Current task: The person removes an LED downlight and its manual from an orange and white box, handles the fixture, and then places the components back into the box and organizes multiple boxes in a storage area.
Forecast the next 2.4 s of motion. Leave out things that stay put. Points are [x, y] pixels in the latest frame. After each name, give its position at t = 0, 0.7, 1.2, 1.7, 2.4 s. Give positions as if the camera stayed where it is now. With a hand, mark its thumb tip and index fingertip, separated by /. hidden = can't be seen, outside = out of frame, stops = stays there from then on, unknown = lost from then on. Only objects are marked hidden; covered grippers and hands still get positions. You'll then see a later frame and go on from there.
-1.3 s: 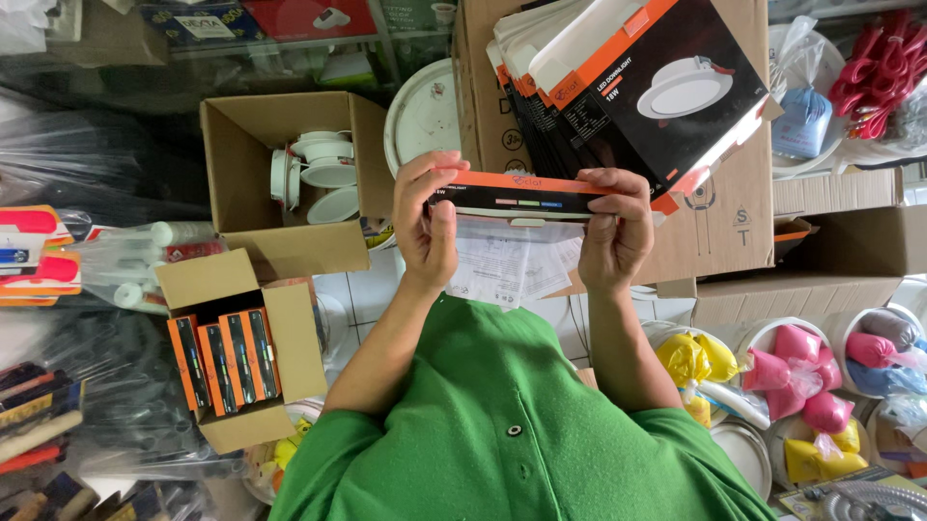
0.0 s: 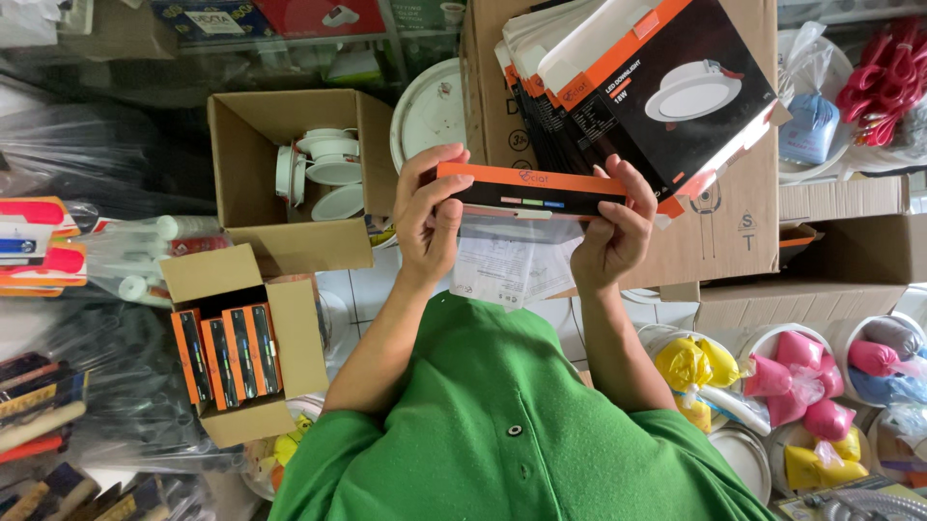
left hand: [456, 203]/[467, 181] [467, 195]/[464, 177] [464, 205]/[460, 191] [450, 201]/[449, 184] [436, 201]/[455, 180]
right hand: [605, 218]/[605, 201] [524, 214]/[532, 212] [533, 216]/[567, 199] [581, 212]/[619, 184] [591, 212]/[616, 198]

